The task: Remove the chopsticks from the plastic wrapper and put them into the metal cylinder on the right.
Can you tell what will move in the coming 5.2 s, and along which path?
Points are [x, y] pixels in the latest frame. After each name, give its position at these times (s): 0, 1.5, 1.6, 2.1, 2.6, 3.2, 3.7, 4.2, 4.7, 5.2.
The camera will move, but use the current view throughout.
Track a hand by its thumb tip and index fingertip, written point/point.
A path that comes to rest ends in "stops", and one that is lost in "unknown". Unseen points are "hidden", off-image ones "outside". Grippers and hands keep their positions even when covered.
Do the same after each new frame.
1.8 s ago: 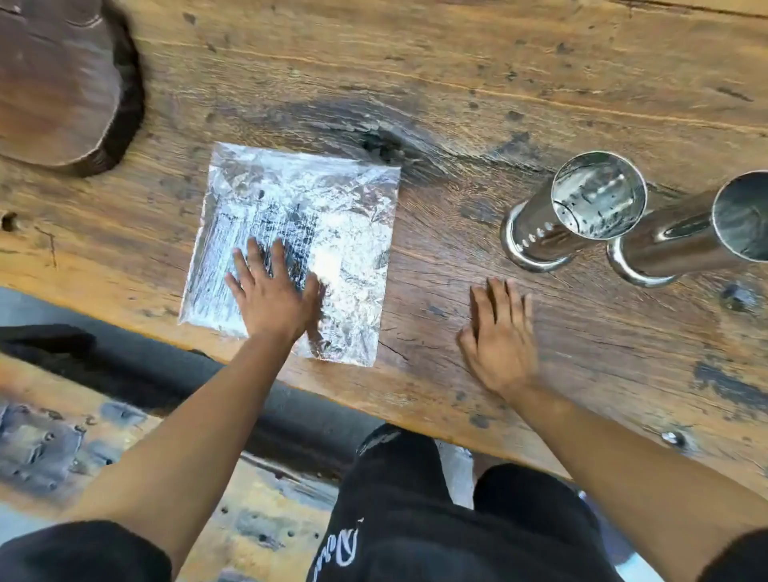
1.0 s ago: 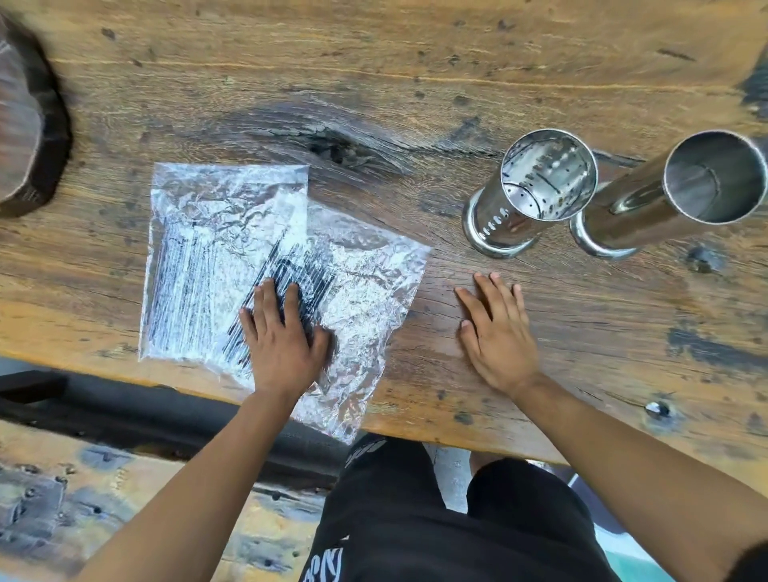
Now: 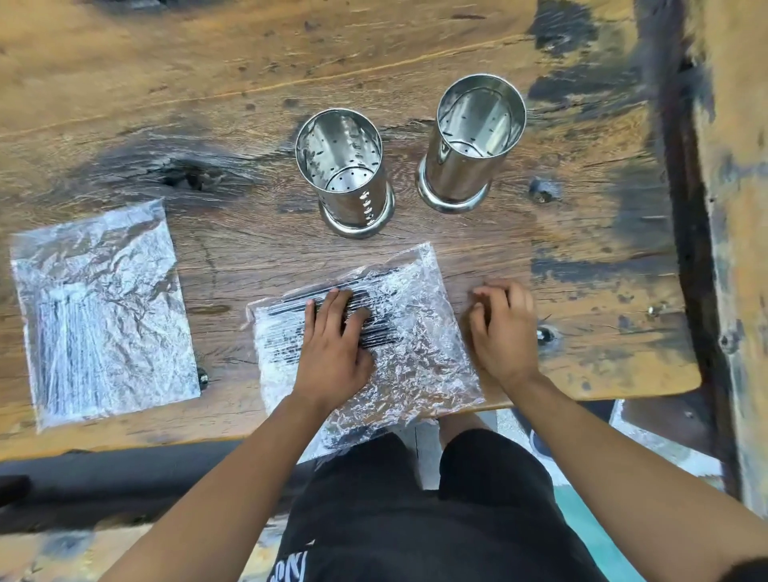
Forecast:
bundle of black chopsticks: [332, 318] [335, 313] [335, 313] [335, 313] [335, 313] [335, 313] [335, 313] [335, 313] [341, 307] [348, 308]
left hand: [362, 351]/[363, 313] [375, 332]/[345, 289] [375, 332]/[344, 289] [375, 332]/[345, 290] [369, 331]/[346, 290] [355, 342]/[324, 288] [344, 347]/[310, 288] [341, 339]/[309, 281] [340, 337]/[311, 282] [336, 333]/[304, 281]
right hand: [483, 305]/[480, 294] [475, 295]/[479, 305] [474, 293]/[479, 304] [478, 338]/[495, 343] [478, 323]/[475, 314] [442, 299]/[451, 278] [440, 298]/[423, 295] [384, 325]/[366, 284] [377, 326]/[364, 277] unknown

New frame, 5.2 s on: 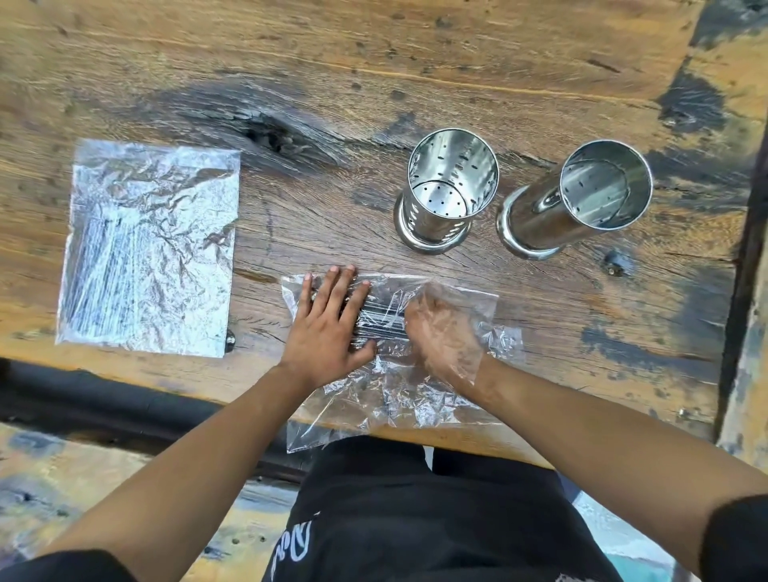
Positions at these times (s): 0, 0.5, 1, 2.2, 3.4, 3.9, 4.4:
clear plastic wrapper: [394, 358] [395, 359] [391, 358] [367, 353] [349, 330] stops
bundle of black chopsticks: [393, 318] [400, 322] [385, 314] [450, 337] outside [711, 134] [654, 188]
left hand: [374, 340]/[358, 279] [374, 340]/[360, 282] [375, 333]/[362, 285] [396, 366]/[378, 287] [376, 334]/[358, 260] [382, 321]/[357, 257] [383, 327]/[358, 258]

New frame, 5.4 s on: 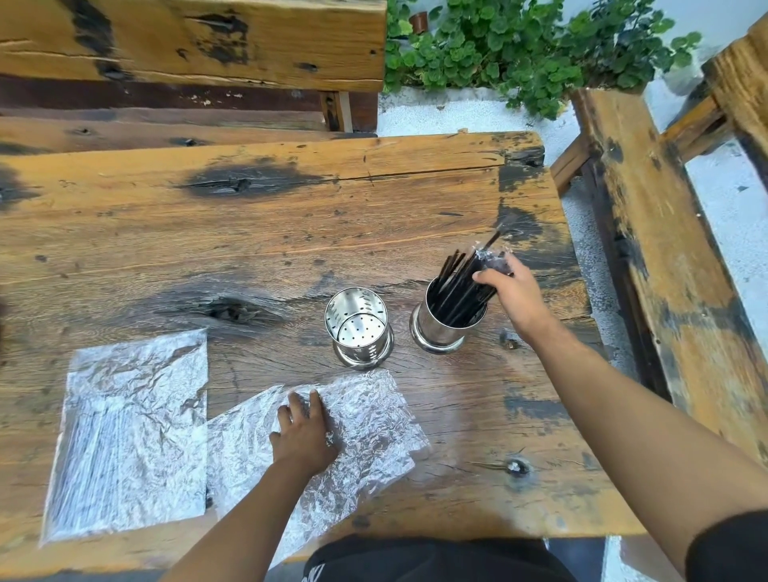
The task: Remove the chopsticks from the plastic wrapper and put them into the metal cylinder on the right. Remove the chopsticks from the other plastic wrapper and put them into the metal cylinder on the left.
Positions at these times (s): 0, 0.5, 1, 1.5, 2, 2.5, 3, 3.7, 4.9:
clear plastic wrapper: [316, 454] [316, 454] [321, 453] [295, 511] outside outside [114, 419] [161, 329] [158, 327]
clear plastic wrapper: [132, 434] [132, 434] [132, 434] [132, 434] [132, 434] [143, 424] [240, 411] [301, 444] [361, 459]
bundle of brown chopsticks: [91, 463] [91, 463] [91, 463] [91, 463] [91, 463] [99, 456] [190, 446] [244, 440] [329, 431]
left hand: [342, 434]/[311, 389] [342, 435]/[311, 389] [350, 441]/[313, 389] [282, 497]/[285, 478] outside outside [80, 406]/[65, 398] [182, 345]/[151, 313] [369, 454]/[350, 406]
right hand: [475, 275]/[479, 255] [485, 243]/[486, 264] [502, 350]/[495, 353] [331, 430]/[329, 430] [190, 451]/[178, 441] [137, 459]/[126, 421] [224, 453]/[237, 411] [267, 467]/[294, 436] [443, 433]/[455, 424]

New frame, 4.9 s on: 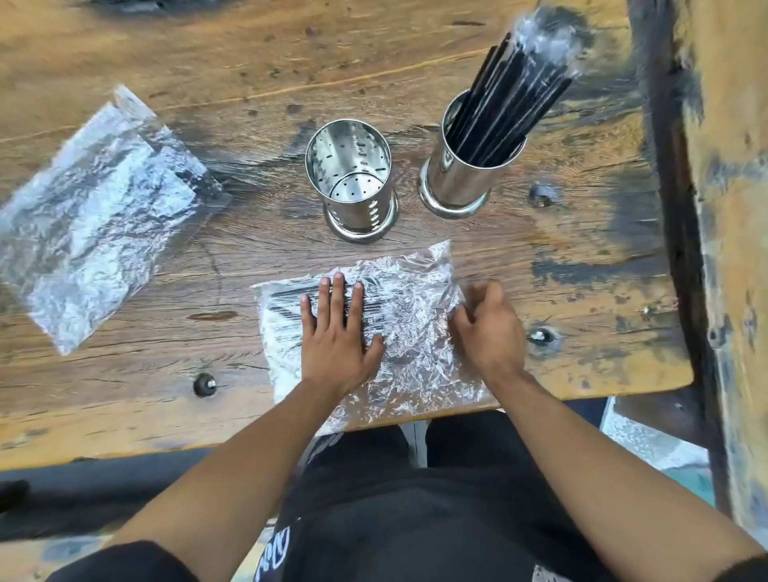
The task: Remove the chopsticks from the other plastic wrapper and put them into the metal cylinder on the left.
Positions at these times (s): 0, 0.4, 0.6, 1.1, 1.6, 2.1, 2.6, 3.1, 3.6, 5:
left hand: [378, 332]/[352, 284] [377, 331]/[352, 283] [377, 331]/[351, 283] [377, 331]/[352, 282] [377, 331]/[353, 283] [381, 329]/[354, 282] [357, 331]/[339, 274] [345, 333]/[336, 285] [337, 340]/[303, 283] [334, 329]/[306, 274]
right hand: [461, 305]/[475, 295] [463, 300]/[465, 307] [481, 292]/[485, 300] [470, 272]/[477, 274] [451, 242]/[454, 225] [464, 234]/[468, 230] [442, 299]/[457, 295] [465, 286]/[461, 278] [461, 295]/[457, 281] unknown

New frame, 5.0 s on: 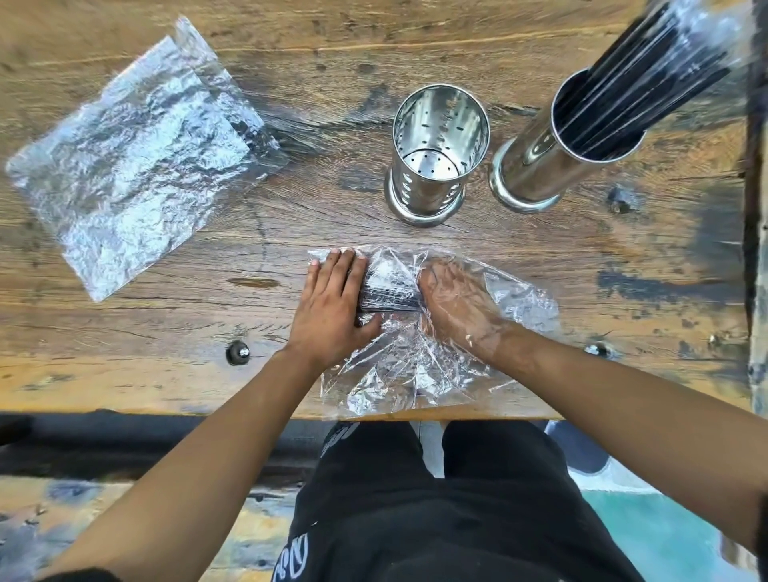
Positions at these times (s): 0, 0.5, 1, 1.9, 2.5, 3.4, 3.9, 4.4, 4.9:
clear plastic wrapper: [422, 330] [423, 330] [411, 336] [388, 337] [347, 338] [308, 309] [307, 303] stops
bundle of brown chopsticks: hidden hidden [423, 307] [417, 315] [460, 328] outside [480, 103] [441, 122] [438, 125]
left hand: [381, 314]/[358, 252] [384, 319]/[353, 255] [367, 333]/[331, 263] [371, 323]/[364, 289] [335, 332]/[319, 291] [307, 339]/[280, 285] [305, 326]/[272, 272] [314, 328]/[272, 271] [311, 325]/[273, 270]

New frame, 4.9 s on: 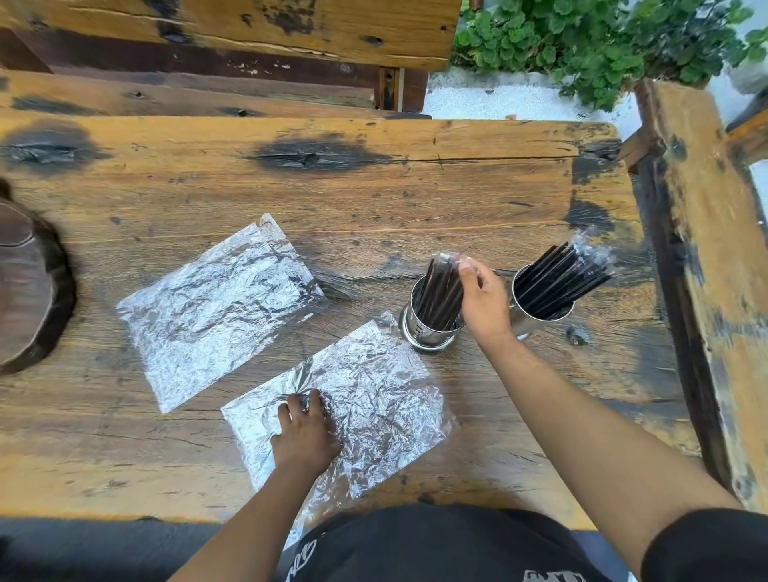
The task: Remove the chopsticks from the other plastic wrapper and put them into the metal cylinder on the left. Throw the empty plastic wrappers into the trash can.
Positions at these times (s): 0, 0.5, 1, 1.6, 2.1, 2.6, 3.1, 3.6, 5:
clear plastic wrapper: [218, 312] [218, 312] [218, 312] [221, 305] [248, 317] [336, 410] [491, 473] [631, 552] outside
clear plastic wrapper: [338, 413] [337, 415] [271, 457] [224, 457] [238, 474] [268, 500] [398, 493] [520, 487] outside
left hand: [340, 436]/[311, 387] [338, 444]/[311, 392] [274, 474]/[246, 438] [216, 467]/[191, 428] [216, 494]/[212, 451] [227, 507]/[248, 478] [374, 482]/[387, 468] [507, 472]/[514, 464] outside
right hand: [461, 264]/[461, 259] [456, 366]/[453, 358] [321, 376]/[319, 361] [209, 338]/[206, 294] [258, 342]/[244, 325] [347, 425]/[338, 410] [513, 506]/[507, 486] [641, 576]/[639, 574] outside

